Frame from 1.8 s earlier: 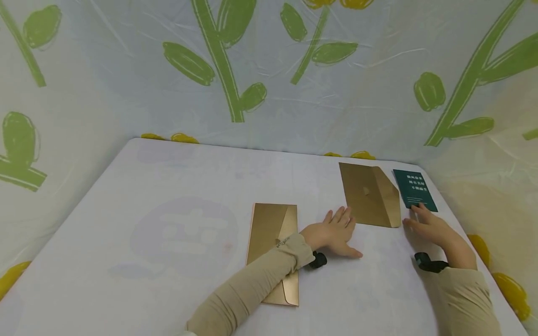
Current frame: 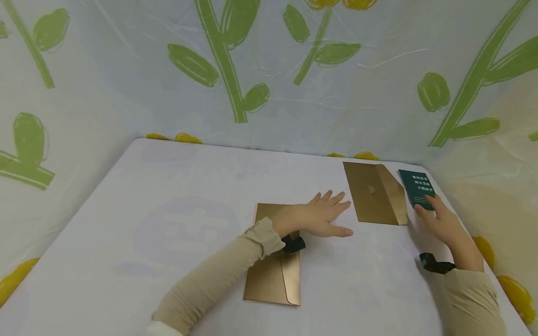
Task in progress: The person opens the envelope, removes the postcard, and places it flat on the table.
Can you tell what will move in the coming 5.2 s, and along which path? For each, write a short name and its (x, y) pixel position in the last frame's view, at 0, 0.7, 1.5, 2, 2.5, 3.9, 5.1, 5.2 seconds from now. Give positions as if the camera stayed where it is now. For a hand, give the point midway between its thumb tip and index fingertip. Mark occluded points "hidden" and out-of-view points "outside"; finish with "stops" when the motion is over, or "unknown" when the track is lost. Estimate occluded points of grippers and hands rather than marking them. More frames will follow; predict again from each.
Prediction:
left hand: (353, 218) (274, 234) (270, 265) (275, 263) unknown
right hand: (426, 200) (376, 187) (282, 244) (281, 255) (285, 247) (283, 255) (305, 242) (308, 243)

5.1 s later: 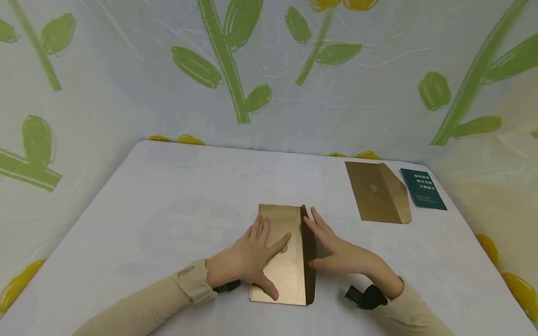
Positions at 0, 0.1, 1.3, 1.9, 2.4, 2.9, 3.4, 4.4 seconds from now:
right hand: (309, 240) (312, 242) (301, 244) (302, 243) (301, 243) (301, 242) (301, 243) (296, 246)

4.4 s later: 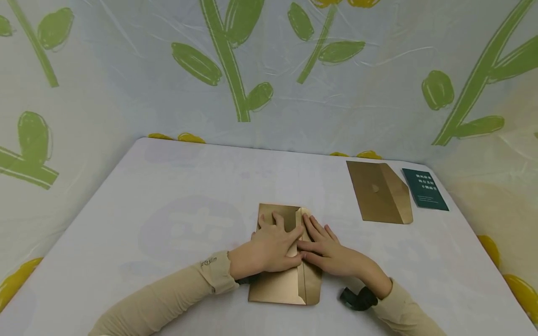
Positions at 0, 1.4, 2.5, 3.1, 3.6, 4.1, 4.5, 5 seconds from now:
right hand: (297, 246) (308, 247) (309, 257) (309, 261) (309, 256) (312, 257) (333, 229) (356, 222)

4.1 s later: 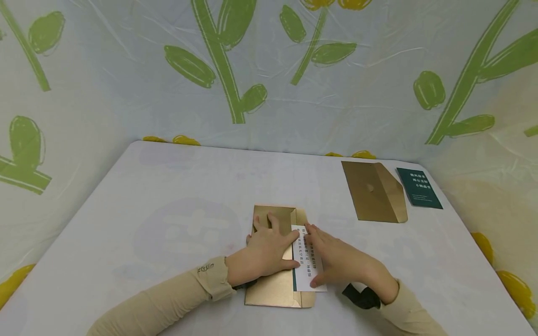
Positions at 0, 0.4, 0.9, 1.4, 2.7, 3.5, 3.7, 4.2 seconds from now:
right hand: (308, 258) (328, 229) (351, 222) (351, 220) (302, 261) (308, 263) (311, 264) unknown

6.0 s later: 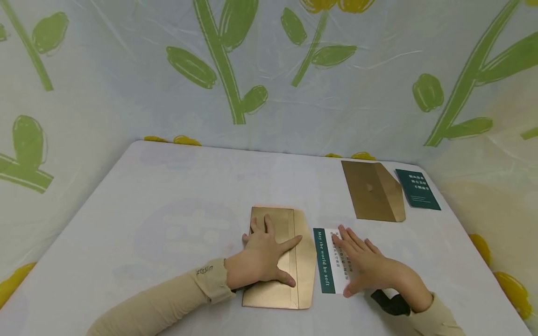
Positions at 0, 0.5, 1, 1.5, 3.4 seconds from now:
gold envelope: (280, 257) (280, 257) (281, 260) (289, 268) (368, 279)
white postcard with green stripe: (340, 261) (341, 262) (341, 263) (352, 269) (440, 279)
left hand: (300, 261) (301, 274) (302, 293) (315, 303) (366, 312)
right hand: (338, 266) (334, 272) (332, 279) (342, 285) (421, 291)

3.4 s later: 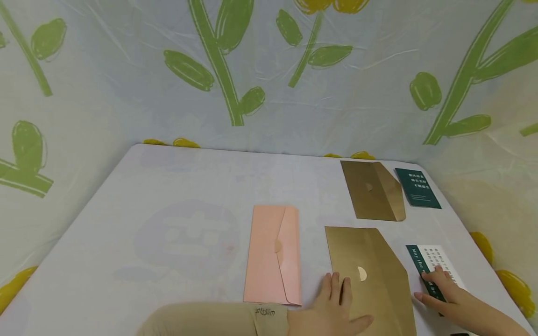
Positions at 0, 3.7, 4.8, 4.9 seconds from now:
gold envelope: (368, 279) (404, 278) stops
white postcard with green stripe: (440, 278) hidden (468, 275) (468, 275)
left hand: (366, 312) (373, 312) (274, 247) (274, 250)

